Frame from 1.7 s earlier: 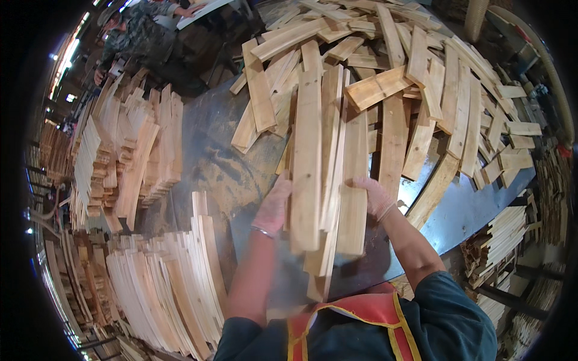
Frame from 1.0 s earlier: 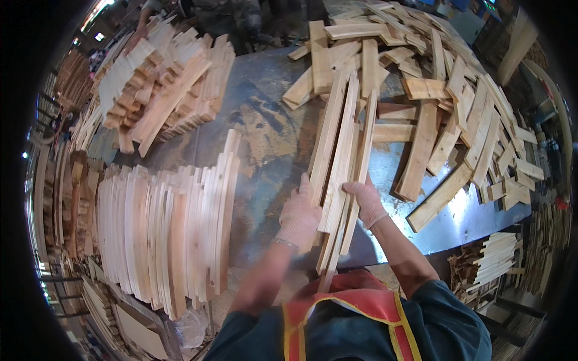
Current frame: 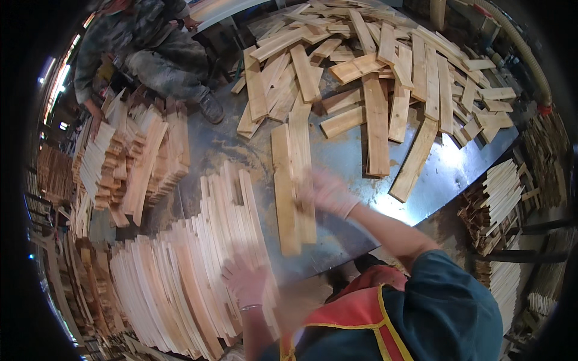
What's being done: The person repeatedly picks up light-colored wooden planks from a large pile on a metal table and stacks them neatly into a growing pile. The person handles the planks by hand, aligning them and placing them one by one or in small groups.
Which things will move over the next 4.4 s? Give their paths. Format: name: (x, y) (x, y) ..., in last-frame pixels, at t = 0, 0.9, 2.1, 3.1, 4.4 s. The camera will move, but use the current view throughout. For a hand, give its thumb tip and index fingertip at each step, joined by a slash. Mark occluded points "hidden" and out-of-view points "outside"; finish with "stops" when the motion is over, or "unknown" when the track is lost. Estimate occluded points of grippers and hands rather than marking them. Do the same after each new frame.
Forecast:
bundle of pale wooden planks: (233, 226) (230, 251) stops
pair of wooden planks: (294, 185) (294, 226) (240, 254) (257, 253) hidden
tan wooden plank: (376, 126) (359, 209) (269, 249) (276, 251) hidden
left hand: (266, 264)/(233, 251) (320, 267)/(294, 251) (279, 314)/(242, 308) (219, 338)/(199, 340) (255, 334)/(242, 319)
right hand: (304, 198)/(307, 183) (366, 264)/(367, 236) (286, 276)/(285, 251) (301, 270)/(302, 246) (311, 275)/(309, 254)

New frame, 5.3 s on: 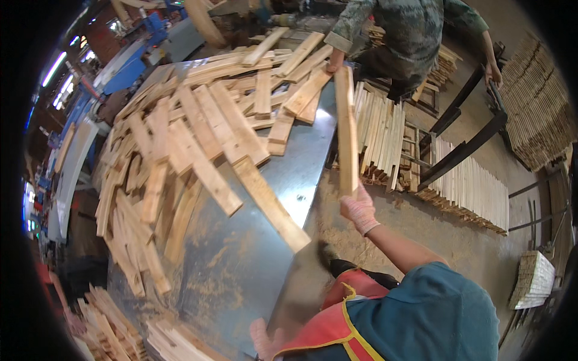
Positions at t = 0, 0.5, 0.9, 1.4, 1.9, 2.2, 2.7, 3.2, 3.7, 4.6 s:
brownish wooden plank: (347, 131) (374, 124) (367, 138) hidden hidden hidden hidden hidden hidden hidden
wide bundle of aligned wooden planks: hidden hidden hidden hidden outside (214, 358) (212, 341) (117, 352) (213, 357) outside
left hand: (276, 332)/(257, 321) (295, 308)/(280, 292) (276, 268)/(277, 277) (296, 305)/(276, 302) outside outside (211, 352)/(216, 358) outside outside outside
right hand: (342, 198)/(352, 175) (375, 155)/(381, 150) (350, 123)/(357, 126) (347, 175)/(344, 185) (245, 337)/(241, 327) (217, 340)/(213, 332) (206, 328)/(204, 311) (117, 355)/(106, 335) (218, 350)/(210, 346) (222, 353)/(214, 336)

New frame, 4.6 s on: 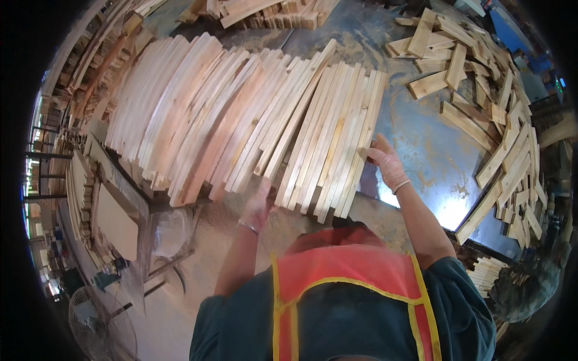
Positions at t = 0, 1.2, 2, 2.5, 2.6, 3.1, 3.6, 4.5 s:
wide bundle of aligned wooden planks: (332, 140) (337, 135) (352, 131) (348, 130) (352, 124) (353, 31) outside hidden
left hand: (266, 178)/(275, 184) (220, 177)/(207, 164) (304, 197)/(300, 199) (332, 150)/(310, 149) (335, 147)/(303, 140) (321, 34)/(293, 25) outside (408, 29)/(410, 35)
right hand: (368, 149)/(372, 135) (347, 165)/(361, 155) (378, 156)/(384, 154) (378, 144)/(379, 146) (381, 141)/(381, 145) (388, 29)/(385, 28) outside (445, 79)/(453, 84)

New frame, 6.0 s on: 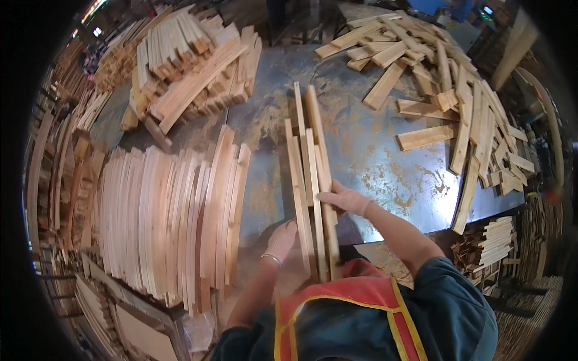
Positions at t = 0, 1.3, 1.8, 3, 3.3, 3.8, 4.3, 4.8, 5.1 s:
small bunch of wooden planks: (312, 185) (249, 180) (249, 180) (249, 180) (249, 180) hidden hidden hidden hidden
small bunch of wooden planks: hidden (363, 49) (366, 59) (280, 188) (268, 190) (266, 175) stops
light wooden plank: hidden hidden hidden (321, 193) (329, 181) (298, 189) (298, 189) hidden hidden
pale wooden plank: hidden hidden hidden (362, 139) (362, 139) (362, 130) (363, 122) (329, 177) (303, 188)
long wooden plank: hidden hidden hidden (392, 156) (392, 156) (391, 152) (393, 145) (340, 177) (308, 188)
left hand: (291, 222)/(295, 224) (329, 60)/(320, 42) (353, 62)/(347, 45) (287, 248)/(272, 227) (275, 243)/(260, 222) (352, 189)/(342, 166) (354, 174)/(340, 149) (325, 238)/(319, 221) (316, 243)/(306, 225)
right hand: (319, 197)/(324, 189) (386, 55)/(380, 60) (385, 56)/(383, 57) (309, 215)/(310, 210) (319, 203)/(320, 200) (386, 142)/(397, 125) (385, 143)/(400, 127) (334, 195)/(336, 177) (304, 194)/(306, 179)

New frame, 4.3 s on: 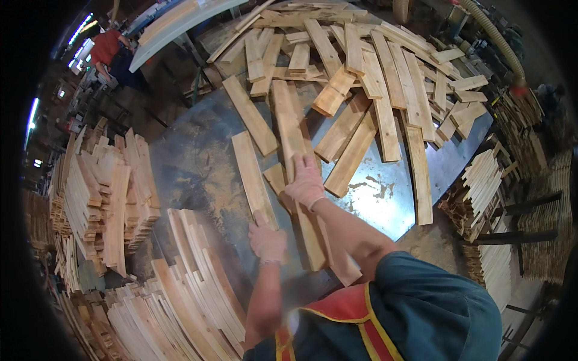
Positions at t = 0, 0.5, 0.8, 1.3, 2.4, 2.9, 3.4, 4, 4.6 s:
pale wooden plank: (254, 185) (244, 272) (233, 286) (226, 293) hidden hidden hidden hidden hidden
long wooden plank: (300, 185) (264, 250) (247, 269) (245, 270) hidden hidden hidden hidden hidden
pinkish wooden plank: hidden hidden hidden hidden (221, 232) (256, 3) (261, 18) stops
handful of wooden planks: hidden hidden hidden (256, 64) (256, 64) (256, 64) (254, 66) (286, 138) (280, 136)
left hand: (279, 232)/(254, 216) (280, 311)/(271, 294) (278, 314)/(265, 299) (264, 321)/(252, 308) (266, 307)/(265, 297) (256, 67)/(238, 62) (269, 91)/(250, 78) (252, 78)/(242, 72) (257, 59)/(242, 55)
right hand: (290, 187)/(299, 158) (267, 271)/(262, 250) (245, 277)/(241, 262) (249, 282)/(252, 274) (262, 267)/(254, 260) (306, 171)/(290, 160) (290, 115)/(295, 118) (298, 177)/(287, 182) (307, 179)/(295, 189)

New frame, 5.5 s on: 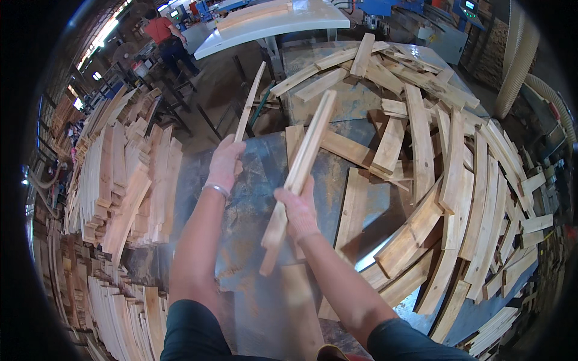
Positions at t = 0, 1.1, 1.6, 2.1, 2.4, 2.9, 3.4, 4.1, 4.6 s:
handful of wooden planks: (300, 176) (343, 246) (336, 243) (327, 226) (339, 245) (314, 311) (215, 352) (219, 359) (219, 359)
pale wooden plank: (249, 106) (337, 250) hidden hidden hidden hidden hidden hidden hidden
pale wooden plank: (321, 84) (321, 84) (321, 84) (335, 91) (295, 133) (251, 286) (228, 350) (232, 355) (232, 355)
knotted wooden plank: hidden hidden hidden hidden hidden hidden (378, 321) (385, 315) (263, 353)
long pale wooden planks: hidden hidden hidden hidden hidden hidden (437, 318) (443, 276) (444, 249)
left hand: (243, 146)/(242, 136) (294, 328)/(307, 303) (317, 122)/(304, 109) (331, 106)/(314, 93) (252, 152)/(264, 159) outside/(260, 357) outside/(217, 357) (366, 337)/(355, 318) outside
right hand: (278, 190)/(304, 173) (352, 257)/(328, 253) (360, 295)/(346, 291) (357, 293)/(344, 290) (353, 285)/(340, 279) (317, 325)/(313, 321) outside (442, 286)/(446, 273) (428, 273)/(451, 248)

